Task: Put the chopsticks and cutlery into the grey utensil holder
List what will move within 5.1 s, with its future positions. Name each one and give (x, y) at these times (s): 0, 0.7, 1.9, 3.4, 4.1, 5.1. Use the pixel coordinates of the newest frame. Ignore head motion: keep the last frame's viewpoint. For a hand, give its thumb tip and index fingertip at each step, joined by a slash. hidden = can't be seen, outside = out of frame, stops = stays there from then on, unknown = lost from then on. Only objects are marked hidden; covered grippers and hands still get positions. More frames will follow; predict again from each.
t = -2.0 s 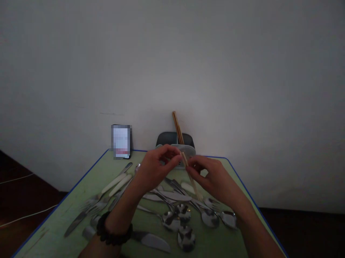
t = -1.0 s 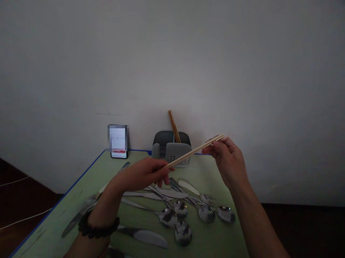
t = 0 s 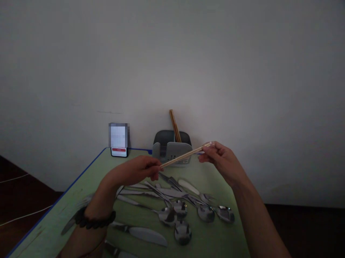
pale wrapped chopsticks: (186, 155) (181, 157) (189, 153) (186, 156) (222, 107) (178, 136)
left hand: (163, 168)/(159, 177) (165, 169)/(161, 177) (171, 170)/(170, 179) (167, 179)/(165, 181) (168, 155)/(172, 142) (167, 159)/(171, 141)
right hand: (203, 147)/(203, 149) (194, 149)/(191, 154) (205, 140)/(202, 142) (189, 151)/(186, 151) (222, 104)/(218, 107) (185, 134)/(185, 135)

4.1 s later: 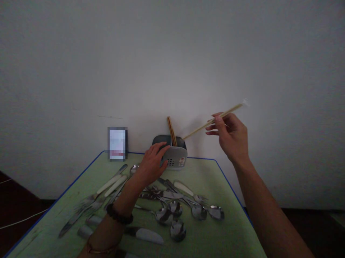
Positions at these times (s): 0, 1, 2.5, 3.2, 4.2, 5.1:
pale wrapped chopsticks: (213, 120) (176, 141) stops
white-handled fork: (192, 193) (192, 193) (181, 186) (174, 180) (161, 159) (168, 145)
white-handled fork: (100, 191) (100, 191) hidden (116, 190) hidden hidden
steel table knife: (92, 201) (92, 201) (95, 200) hidden (99, 188) (99, 188)
pile of steel spoons and knives: (171, 204) (171, 204) (163, 197) (164, 202) stops
left hand: (166, 159)/(170, 146) (165, 162)/(169, 146) (139, 189)/(134, 174) (129, 175)/(129, 168) (159, 169)/(163, 173) (159, 152)/(161, 155)
right hand: (214, 117)/(211, 119) (182, 140)/(182, 141) (179, 189)/(180, 179) (175, 184)/(172, 180) (171, 156)/(171, 144) (180, 141)/(183, 137)

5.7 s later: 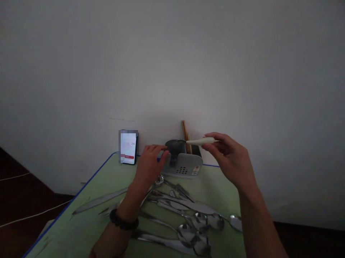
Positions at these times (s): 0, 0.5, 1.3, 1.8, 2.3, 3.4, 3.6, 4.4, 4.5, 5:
white-handled fork: (194, 142) (177, 150) (177, 150) (178, 150) hidden (180, 149) stops
white-handled fork: (138, 211) (138, 211) (138, 211) (138, 211) (138, 211) (138, 211) (138, 211) (138, 211) (138, 211) (128, 202)
white-handled fork: hidden hidden hidden hidden hidden hidden hidden (148, 186) (150, 186) (147, 200)
pile of steel spoons and knives: (181, 216) (181, 216) (181, 216) (181, 216) (181, 216) (181, 216) (180, 217) (174, 216) (173, 217) (175, 211)
left hand: (167, 152)/(167, 150) (167, 158)/(168, 151) (166, 159)/(169, 151) (166, 159)/(169, 151) (166, 159)/(169, 151) (154, 191)/(153, 180) (140, 194)/(137, 186) (147, 190)/(151, 184) (150, 188)/(154, 180) (127, 188)/(129, 182)
right hand: (203, 144)/(202, 136) (178, 148)/(177, 145) (178, 142)/(178, 143) (177, 142)/(178, 144) (177, 141)/(178, 143) (196, 204)/(193, 193) (193, 209)/(189, 196) (186, 236)/(179, 190) (182, 250)/(176, 194) (194, 229)/(185, 190)

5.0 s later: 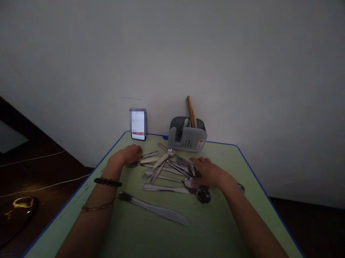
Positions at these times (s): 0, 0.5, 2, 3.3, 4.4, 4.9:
white-handled fork: (143, 162) (145, 168) (180, 157) (204, 122) (177, 123) (177, 124)
pile of steel spoons and knives: (181, 173) (184, 174) (188, 176) stops
left hand: (141, 156)/(143, 153) (151, 156)/(150, 156) (185, 163)/(175, 162) (172, 137)/(169, 144) (171, 132)/(173, 130) (171, 132)/(172, 130)
right hand: (197, 186)/(190, 160) (204, 168)/(200, 168) (187, 151)/(188, 152) (215, 125)/(212, 119) (177, 121)/(176, 118) unknown

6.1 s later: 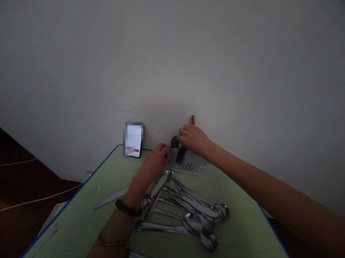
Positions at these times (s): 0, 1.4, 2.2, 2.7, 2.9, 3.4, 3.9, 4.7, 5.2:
white-handled fork: (154, 192) (187, 187) (192, 173) (193, 177) (194, 178) (193, 170) (189, 183) (200, 135) (176, 143)
left hand: (171, 154)/(172, 149) (188, 191)/(182, 194) (188, 182)/(185, 178) (184, 177)/(180, 185) (184, 182)/(180, 189) (175, 172)/(169, 184) (183, 188)/(184, 182) (168, 159)/(170, 156) (171, 166)/(176, 149)
right hand: (180, 139)/(181, 141) (197, 174)/(196, 179) (215, 173)/(207, 167) (217, 171)/(211, 175) (218, 171)/(212, 176) (221, 177)/(210, 168) (212, 179)/(204, 170) (211, 133)/(207, 124) (179, 140)/(175, 136)

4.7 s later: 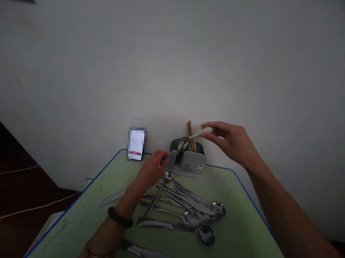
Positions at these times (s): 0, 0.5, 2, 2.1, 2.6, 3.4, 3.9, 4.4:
white-handled fork: (194, 136) (175, 146) (175, 145) (176, 146) (177, 149) stops
steel table knife: (122, 193) (122, 193) (122, 193) (122, 193) (122, 193) (154, 192) (151, 193) (177, 192)
long steel spoon: (158, 193) (158, 193) (158, 193) (158, 193) (161, 195) (171, 202) stops
pile of steel spoons and knives: (188, 207) (188, 207) (188, 207) (188, 207) (188, 207) (188, 206) (192, 207) (195, 211)
left hand: (168, 159)/(170, 157) (171, 167)/(175, 151) (170, 167)/(175, 151) (170, 167)/(175, 151) (166, 180)/(165, 170) (155, 187)/(156, 185) (147, 193)/(147, 192) (170, 184)/(170, 186)
right hand: (202, 134)/(200, 128) (177, 143)/(174, 140) (176, 136)/(174, 138) (177, 137)/(175, 139) (194, 200)/(193, 184) (207, 216)/(201, 204) (210, 203)/(203, 201) (196, 186)/(192, 177)

